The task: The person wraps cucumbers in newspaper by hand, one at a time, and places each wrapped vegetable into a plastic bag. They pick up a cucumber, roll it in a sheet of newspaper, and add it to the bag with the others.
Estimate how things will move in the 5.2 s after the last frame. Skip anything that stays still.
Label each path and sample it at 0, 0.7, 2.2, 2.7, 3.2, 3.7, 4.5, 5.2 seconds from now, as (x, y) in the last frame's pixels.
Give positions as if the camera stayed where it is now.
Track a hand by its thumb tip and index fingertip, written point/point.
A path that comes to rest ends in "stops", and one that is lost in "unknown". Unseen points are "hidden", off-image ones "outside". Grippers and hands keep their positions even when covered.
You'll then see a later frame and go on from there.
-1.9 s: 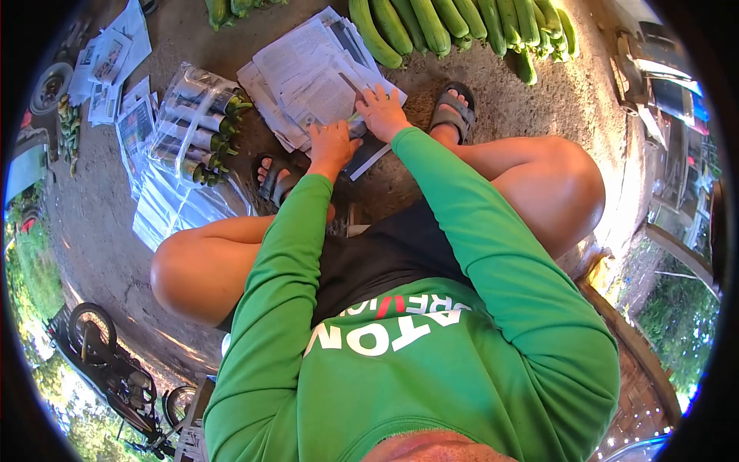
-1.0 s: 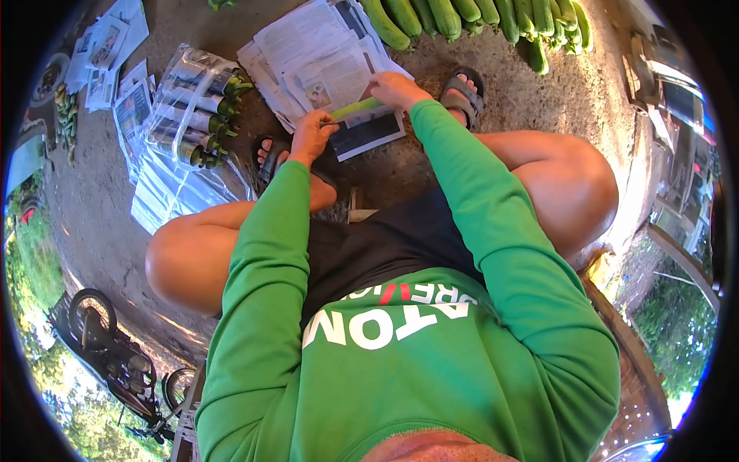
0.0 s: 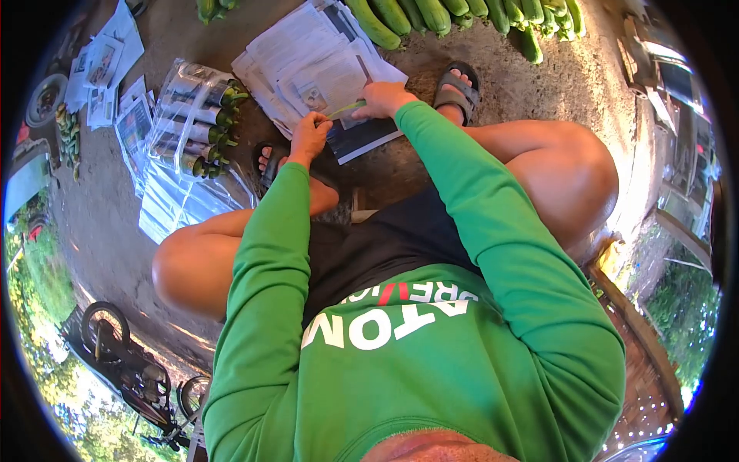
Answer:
green cucumber: (345, 111) (348, 109) (357, 85) outside outside hidden (300, 5) outside
newspaper sheet with red and blue headline: (329, 84) (334, 79) (345, 82) outside hidden hidden outside outside
left hand: (331, 123)/(325, 121) (350, 126)/(348, 112) (355, 96)/(350, 62) outside unknown
right hand: (356, 111)/(368, 103) (361, 105)/(365, 90) (353, 98)/(364, 86) unknown

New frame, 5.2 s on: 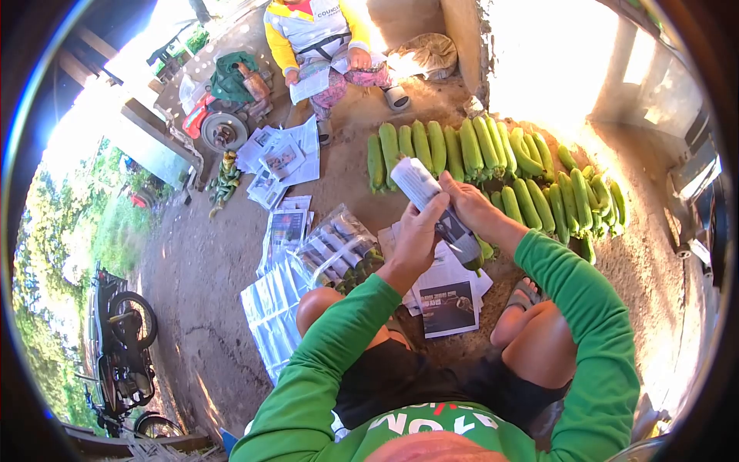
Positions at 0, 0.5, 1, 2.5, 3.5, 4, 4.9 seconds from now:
green cucumber: (440, 216) (410, 193) (401, 205) (333, 253) hidden hidden hidden
newspaper sheet with red and blue headline: (435, 210) (405, 189) (397, 202) (331, 251) hidden hidden hidden
clear plastic bag of wrapped cucumbers: (336, 247) (336, 247) (336, 247) (320, 243) (336, 251) (341, 255) (341, 255)
left hand: (440, 195)/(442, 193) (413, 185)/(415, 182) (401, 187)/(409, 188) (323, 254)/(323, 251) (320, 254)/(315, 244) (401, 250)/(400, 227) (428, 284)/(434, 266)
right hand: (443, 175)/(425, 194) (422, 215)/(429, 187) (411, 216)/(420, 191) (321, 269)/(321, 264) (410, 308)/(412, 305) (454, 299)/(456, 299) (504, 224)/(521, 216)

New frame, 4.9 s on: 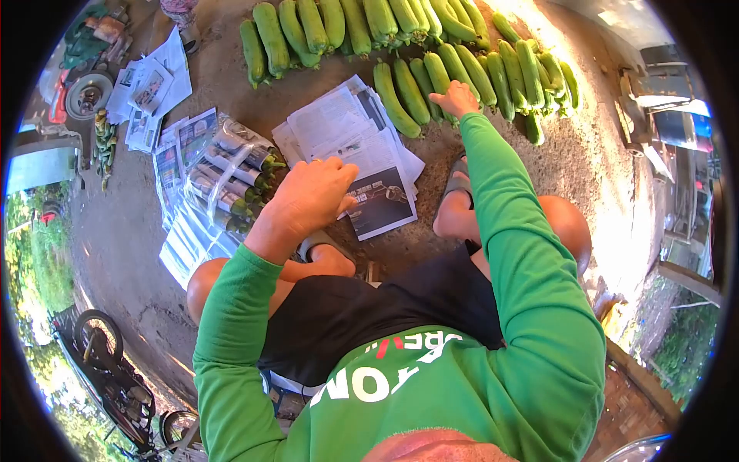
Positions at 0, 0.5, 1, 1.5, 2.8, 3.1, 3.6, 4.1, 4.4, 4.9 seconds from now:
green cucumber: (439, 77) (428, 79) (343, 166) (331, 182) (366, 178) (368, 180) (373, 184) (372, 180) (368, 177) (367, 185)
newspaper sheet with dark photo: (373, 189) (373, 189) (373, 189) (373, 189) (356, 177) (359, 178) (358, 173) (357, 170) (353, 162) (352, 162)
left hand: (347, 203)/(349, 175) (341, 193)/(339, 167) (356, 165)/(349, 160) (344, 173)/(336, 173) (366, 197)/(358, 171) (366, 197)/(359, 171) (367, 195)/(367, 174) (368, 190)/(364, 175) (362, 184)/(359, 173) (369, 193)/(364, 183)
right hand: (432, 97)/(454, 87) (419, 97)/(423, 99) (344, 187)/(341, 183) (408, 197)/(415, 194) (393, 191)/(402, 182) (400, 189)/(405, 186) (399, 177)/(402, 172) (397, 169)/(394, 166) (391, 155)/(394, 143) (377, 178)/(373, 175)

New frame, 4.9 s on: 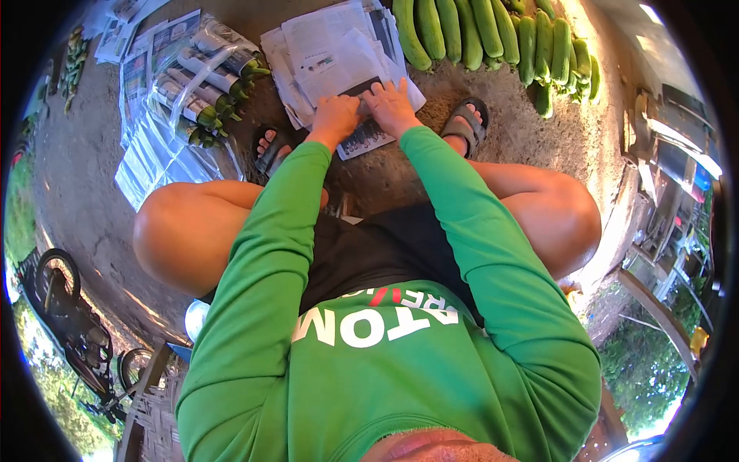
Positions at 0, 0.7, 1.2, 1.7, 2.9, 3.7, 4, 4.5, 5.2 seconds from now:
green cucumber: (360, 109) (359, 101) (368, 98) (366, 65) (388, 57) (367, 51) (359, 49) (352, 64) (272, 40)
newspaper sheet with dark photo: (346, 81) (351, 78) (368, 97) (380, 72) (380, 68) (351, 58) (341, 60) (335, 79) (251, 48)
left hand: (360, 118)/(357, 106) (357, 104)/(352, 94) (371, 120)/(367, 100) (392, 65)/(390, 48) (381, 51)/(388, 43) (395, 53)/(358, 37) (385, 50)/(372, 33) (366, 45)/(358, 39) (278, 10)/(277, 19)
right hand: (374, 103)/(370, 99) (371, 105)/(369, 92) (377, 95)/(372, 64) (422, 33)/(374, 41) (389, 33)/(382, 35) (387, 32)/(371, 25) (382, 28)/(356, 24) (364, 25)/(340, 37) (283, 58)/(300, 52)

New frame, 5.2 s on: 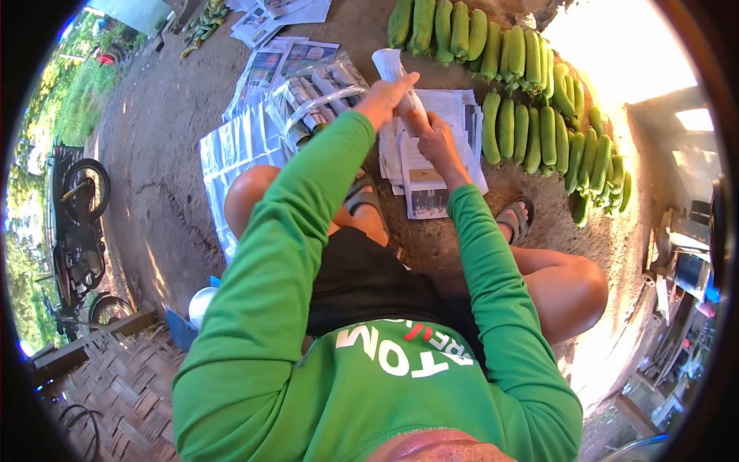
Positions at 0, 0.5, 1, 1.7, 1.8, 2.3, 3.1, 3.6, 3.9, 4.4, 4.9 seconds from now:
green cucumber: (404, 96) (385, 103) (349, 121) (332, 98) hidden hidden hidden hidden hidden hidden hidden
newspaper sheet with dark photo: (402, 92) (383, 101) (348, 120) (331, 97) hidden hidden hidden hidden hidden hidden hidden
green cucumber: (574, 162) (574, 162) (574, 162) (574, 162) (574, 162) (574, 162) (574, 162) (574, 162) (574, 162) (575, 150) (544, 116)
left hand: (416, 76)/(410, 83) (328, 105)/(325, 89) (323, 89)/(322, 88) (324, 94)/(323, 93) (321, 95)/(321, 94) (376, 89)/(375, 77) (463, 178)/(480, 158) (466, 168)/(478, 149) (463, 163)/(478, 145) (456, 164)/(463, 148) (458, 150)/(463, 128)
right hand: (412, 111)/(418, 114) (397, 117)/(391, 129) (363, 135)/(363, 143) (329, 109)/(340, 106) (338, 121)/(346, 114) (424, 176)/(426, 179) (564, 149)/(564, 147) (567, 143)/(570, 142) (558, 141)/(564, 144) (560, 139)/(569, 138) (554, 115)/(553, 117)

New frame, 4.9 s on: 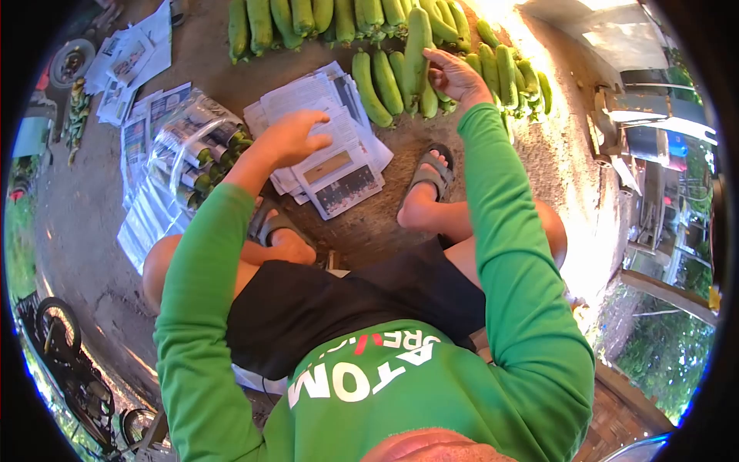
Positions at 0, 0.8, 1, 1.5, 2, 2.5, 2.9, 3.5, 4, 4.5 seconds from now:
green cucumber: (417, 55) (330, 89) (323, 102) (327, 144) (328, 153) (342, 155) (344, 157) (336, 158) hidden hidden
newspaper sheet with crowd photo: (329, 167) (329, 167) (329, 167) (331, 169) (321, 156) (325, 154) (326, 156) (320, 146) (322, 142) (354, 161)
left hand: (327, 144)/(325, 115) (334, 134)/(313, 96) (321, 139)/(303, 108) (313, 171)/(308, 146) (316, 178)/(310, 156) (331, 180)/(324, 160) (337, 184)/(329, 163) (330, 167)/(325, 166) (328, 170)/(323, 165) (357, 182)/(351, 167)
right hand: (427, 50)/(427, 52) (341, 108)/(331, 93) (353, 125)/(351, 118) (366, 187)/(376, 182) (366, 154)/(368, 152) (368, 156)/(369, 151) (370, 153)/(372, 149) (353, 138)/(355, 125) (333, 160)/(328, 154) (374, 173)/(359, 139)

